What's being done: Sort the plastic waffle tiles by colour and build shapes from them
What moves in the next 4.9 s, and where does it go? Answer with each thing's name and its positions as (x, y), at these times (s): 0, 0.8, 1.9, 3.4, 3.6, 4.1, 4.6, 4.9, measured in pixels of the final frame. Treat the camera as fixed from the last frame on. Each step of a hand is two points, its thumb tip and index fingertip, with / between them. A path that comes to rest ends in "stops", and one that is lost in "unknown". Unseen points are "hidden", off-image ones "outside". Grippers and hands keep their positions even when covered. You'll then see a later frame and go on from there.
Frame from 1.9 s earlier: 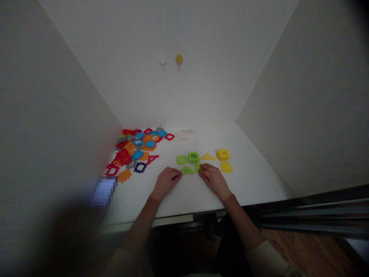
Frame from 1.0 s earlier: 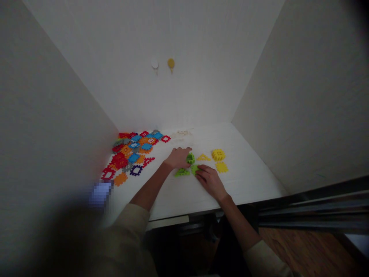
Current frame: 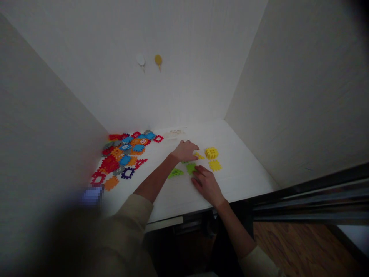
stack of yellow square tiles: (212, 153) (212, 153) (218, 153) stops
solid yellow square tile: (215, 165) (214, 164) (221, 164) stops
left hand: (198, 158)/(198, 150) (208, 161)/(211, 144) (217, 159)/(220, 146) (221, 159)/(219, 146) (221, 158)/(219, 146) (210, 156)/(209, 146) (205, 156)/(208, 151) (203, 157)/(204, 151)
right hand: (194, 180)/(192, 174) (213, 169)/(214, 165) (221, 168)/(221, 164) (226, 167)/(229, 160) (224, 170)/(227, 165) (227, 170)/(231, 165) (225, 171)/(227, 166) (225, 171)/(227, 166)

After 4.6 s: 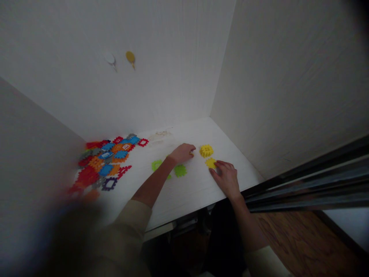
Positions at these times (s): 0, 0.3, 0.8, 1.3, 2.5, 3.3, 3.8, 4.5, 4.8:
left hand: (193, 156)/(195, 151) (190, 158)/(191, 152) (193, 157)/(195, 155) (190, 187)/(188, 176) (176, 164)/(176, 149) (174, 165)/(170, 147) (156, 172)/(158, 165) (159, 177)/(160, 168) (164, 187)/(167, 181)
right hand: (212, 170)/(214, 164) (212, 170)/(214, 164) (212, 169)/(214, 164) (212, 170)/(215, 165) (180, 178)/(181, 172) stops

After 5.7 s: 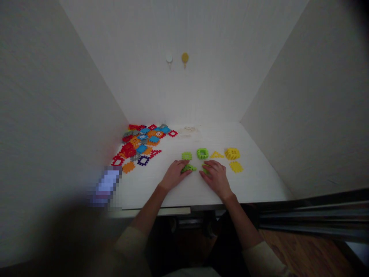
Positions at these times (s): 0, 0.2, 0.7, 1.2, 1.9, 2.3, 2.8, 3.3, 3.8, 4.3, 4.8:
solid blue square tile: (154, 140) (154, 140) (154, 140) (154, 140) (154, 140) (154, 140) (154, 140) (155, 140) (164, 146) (172, 160) (171, 160)
left hand: (191, 172)/(190, 162) (187, 174)/(185, 166) (185, 173)/(186, 171) (182, 172)/(180, 165) (186, 159)/(187, 155) (184, 159)/(184, 152) (158, 144)/(155, 141) (157, 141)/(153, 139) (166, 151)/(163, 143) (172, 165)/(174, 158) (172, 166)/(174, 158)
right hand: (201, 172)/(202, 167) (193, 172)/(193, 168) (193, 172)/(191, 170) (197, 173)/(197, 167) (203, 173)/(204, 168) (207, 175)/(208, 168) (213, 184)/(214, 177) stops

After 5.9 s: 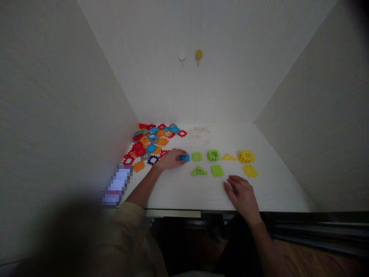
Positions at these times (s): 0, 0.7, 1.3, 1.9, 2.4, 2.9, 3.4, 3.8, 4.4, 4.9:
solid blue square tile: (152, 148) (152, 148) (153, 147) (174, 150) (179, 179) (180, 176) (185, 156) stops
left hand: (185, 162)/(187, 156) (170, 159)/(170, 154) (156, 150)/(153, 146) (175, 155)/(173, 147) (179, 163)/(180, 158) (181, 181)/(185, 171) (187, 160)/(187, 152) (187, 161)/(187, 153) (186, 162)/(188, 155) (153, 140)/(156, 136)

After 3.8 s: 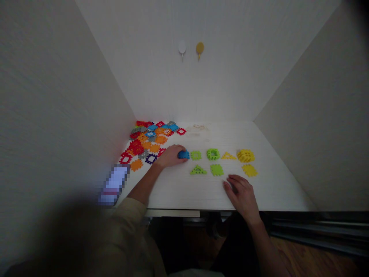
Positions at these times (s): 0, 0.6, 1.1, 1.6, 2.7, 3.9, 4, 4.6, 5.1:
blue square window tile: hidden hidden (151, 136) (147, 134) (172, 156) (186, 176) (189, 175) (191, 181) (189, 179)
left hand: (186, 160)/(186, 151) (184, 161)/(186, 153) (151, 138)/(154, 134) (148, 134)/(149, 131) (174, 159)/(172, 156) (185, 174)/(186, 170) (183, 173)/(184, 169) (190, 193)/(190, 169) (188, 188)/(189, 172)
right hand: (226, 185)/(226, 181) (226, 186)/(226, 181) (226, 186)/(226, 181) (225, 186)/(226, 181) (209, 184)/(207, 177) (195, 175)/(191, 170) (197, 173)/(193, 170) (195, 174)/(190, 172) (195, 180)/(194, 170)

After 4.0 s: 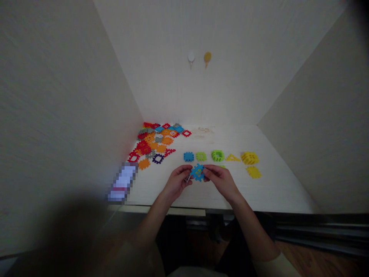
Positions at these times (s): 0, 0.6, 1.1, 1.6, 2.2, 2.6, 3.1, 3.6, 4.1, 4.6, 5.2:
blue square window tile: (198, 172) (200, 178) (198, 176) (198, 177) (188, 168) stops
small white window insert: (189, 178) hidden hidden hidden hidden hidden (176, 181) (183, 188) (196, 183) (197, 181) (157, 148)
left hand: (191, 172)/(191, 168) (198, 190)/(197, 168) (196, 185)/(196, 171) (196, 187)/(197, 172) (187, 175)/(186, 168) (189, 175)/(188, 167) (171, 164)/(185, 164) (179, 170)/(191, 170) (186, 177)/(186, 165) (195, 193)/(199, 184) (159, 151)/(157, 148)
right hand: (204, 171)/(200, 169) (203, 172)/(197, 171) (202, 178)/(201, 169) (203, 187)/(201, 174) (209, 189)/(208, 181) (207, 192)/(205, 186) (195, 192)/(192, 185) (185, 191)/(181, 186) (200, 184)/(197, 182) (199, 185)/(197, 182) (202, 190)/(200, 186)

